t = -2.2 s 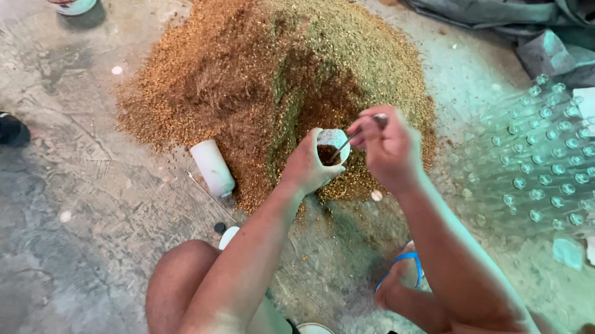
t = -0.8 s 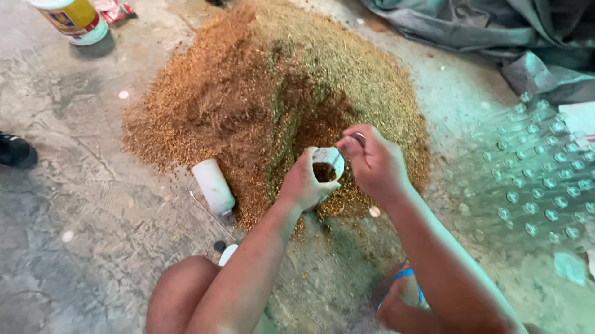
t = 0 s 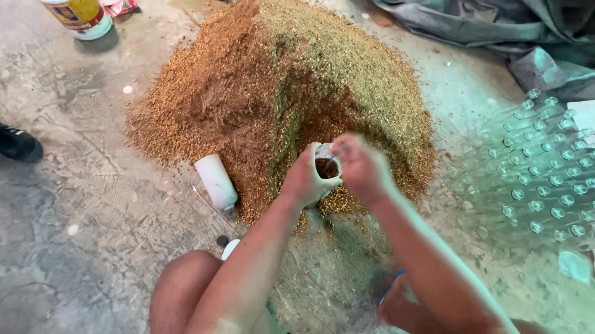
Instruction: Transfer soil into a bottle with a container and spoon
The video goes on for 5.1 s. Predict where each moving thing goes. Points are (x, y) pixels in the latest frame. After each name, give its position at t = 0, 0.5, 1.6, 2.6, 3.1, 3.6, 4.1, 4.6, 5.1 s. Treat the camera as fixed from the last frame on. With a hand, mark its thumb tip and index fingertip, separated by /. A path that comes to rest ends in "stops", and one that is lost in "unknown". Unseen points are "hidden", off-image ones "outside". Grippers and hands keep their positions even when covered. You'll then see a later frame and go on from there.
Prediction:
white plastic funnel container: (327, 163) (325, 163) (330, 162) (327, 162) (328, 162) (323, 161) (327, 161) (340, 143) (310, 132)
long metal rod with loop handle: (332, 156) (333, 157) (338, 150) (350, 136) (468, 110) (362, 125) (370, 131) stops
left hand: (340, 182)/(323, 153) (341, 183)/(323, 154) (342, 181)/(323, 152) (339, 184)/(324, 171) (341, 182)/(313, 139) (338, 174)/(310, 142) (313, 198)/(316, 160) (320, 192)/(318, 186) (318, 198)/(314, 192)
right hand: (329, 155)/(331, 153) (328, 157)/(332, 160) (344, 136)/(345, 133) (372, 114)/(369, 107) (575, 91)/(572, 82) (355, 122)/(355, 119) (312, 180)/(349, 140) (324, 153)/(356, 116) (298, 126)/(326, 113)

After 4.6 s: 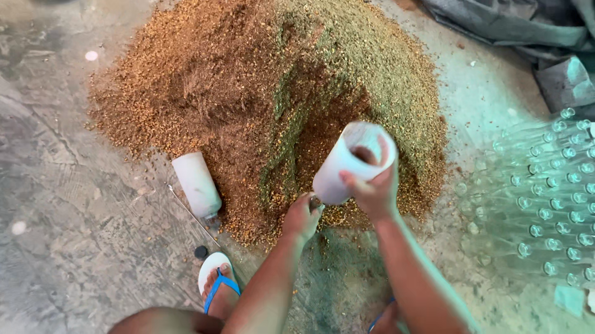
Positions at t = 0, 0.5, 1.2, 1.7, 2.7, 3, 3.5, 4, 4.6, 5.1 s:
white plastic funnel container: (353, 163) (313, 134) stops
glass bottle with soil: (314, 208) (310, 211) (321, 206) (452, 229) (478, 307) (481, 310) (483, 310) (477, 309) stops
left hand: (318, 208)/(317, 199) (316, 213)/(312, 204) (334, 205)/(328, 197) (476, 237)/(470, 222) (447, 294)/(449, 286) (463, 301)/(467, 291) (461, 298)/(465, 290) (462, 298)/(467, 290) (453, 293)/(457, 286) (455, 296)/(458, 289)
right hand: (333, 177)/(377, 133) (300, 130)/(335, 115) (316, 198)/(316, 191) (452, 206)/(446, 211) (468, 300)/(488, 301) (474, 301)/(489, 306) (475, 303)/(489, 309) (472, 300)/(481, 308) (469, 301)/(478, 311) (470, 301)/(483, 311)

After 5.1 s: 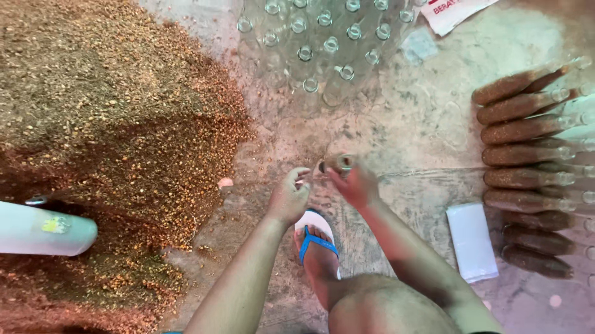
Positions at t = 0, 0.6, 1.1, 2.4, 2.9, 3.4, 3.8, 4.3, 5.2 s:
glass bottle with soil: (339, 165) (334, 162) (336, 161) (340, 158) (332, 164) (305, 162) (169, 247) (144, 273) (134, 242)
left hand: (307, 184)/(310, 171) (303, 186)/(306, 171) (304, 185)/(307, 170) (299, 187)/(302, 171) (294, 189)/(295, 175) (297, 196)/(279, 165) (201, 264)/(165, 241) (161, 284)/(147, 271) (151, 253)/(127, 242)
right hand: (328, 166)/(346, 160) (326, 169)/(337, 159) (329, 164)/(339, 162) (327, 166)/(343, 160) (322, 161)/(340, 162) (291, 166)/(311, 163) (193, 173)/(188, 172) (149, 163)/(183, 152) (100, 215)/(104, 222)

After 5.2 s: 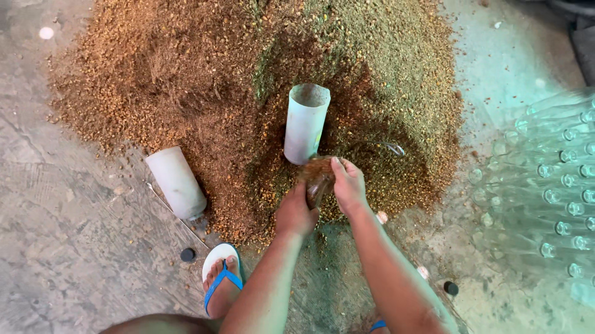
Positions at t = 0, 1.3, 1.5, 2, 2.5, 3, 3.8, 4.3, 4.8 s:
glass bottle with soil: (315, 190) (315, 196) (315, 195) (308, 195) (315, 193) (313, 191) (321, 191) (330, 193) (358, 202)
left hand: (319, 210)/(307, 183) (316, 212)/(305, 186) (317, 209)/(304, 182) (307, 216)/(296, 189) (317, 209)/(305, 182) (313, 211)/(301, 184) (323, 212)/(313, 181) (335, 210)/(331, 186) (361, 223)/(355, 189)
right hand: (332, 158)/(325, 163) (343, 170)/(334, 164) (328, 186)/(326, 164) (338, 164)/(360, 163) (335, 173)/(326, 165) (344, 159)/(367, 163) (344, 200)/(336, 184) (311, 209)/(334, 168) (346, 204)/(355, 179)

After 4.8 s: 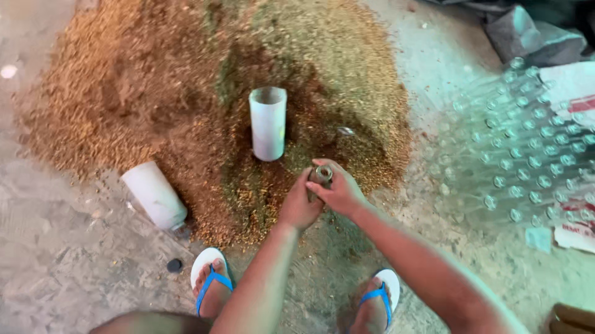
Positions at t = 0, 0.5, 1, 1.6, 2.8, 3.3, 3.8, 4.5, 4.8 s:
glass bottle with soil: (319, 181) (462, 254) (454, 259) (458, 264) (455, 259) (454, 261) (465, 263) (470, 274) (462, 267)
left hand: (323, 197)/(314, 170) (442, 258)/(443, 241) (414, 249)/(411, 240) (416, 249)/(412, 239) (395, 247)/(394, 236) (395, 246)/(393, 235) (398, 246)/(397, 236) (443, 277)/(454, 256) (410, 262)/(410, 247)
right hand: (309, 185)/(314, 162) (457, 248)/(468, 242) (443, 254)/(458, 248) (457, 261)/(469, 259) (450, 253)/(463, 254) (448, 254)/(460, 255) (491, 263)/(485, 258) (469, 266)/(468, 263) (458, 260)/(470, 262)

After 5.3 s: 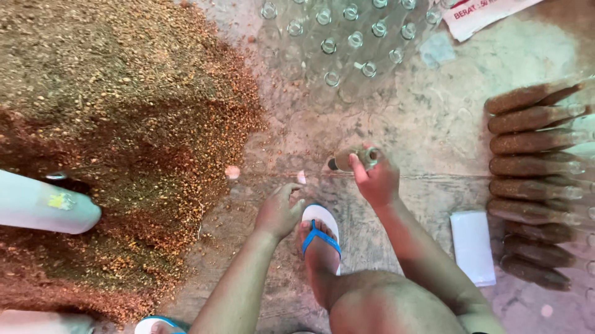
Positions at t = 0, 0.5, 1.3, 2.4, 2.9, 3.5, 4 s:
glass bottle with soil: (354, 159) (353, 157) (173, 217) (136, 217) (142, 226) (141, 221) (149, 227)
left hand: (303, 201)/(301, 187) (300, 197)/(297, 184) (196, 230)/(170, 212) (153, 231)/(129, 221) (157, 242)/(131, 235) (158, 240)/(127, 226) (163, 246)/(135, 233)
right hand: (352, 156)/(365, 149) (347, 154)/(359, 147) (218, 172)/(200, 152) (123, 206)/(113, 195) (164, 188)/(168, 174) (139, 202)/(120, 201) (151, 207)/(137, 206)

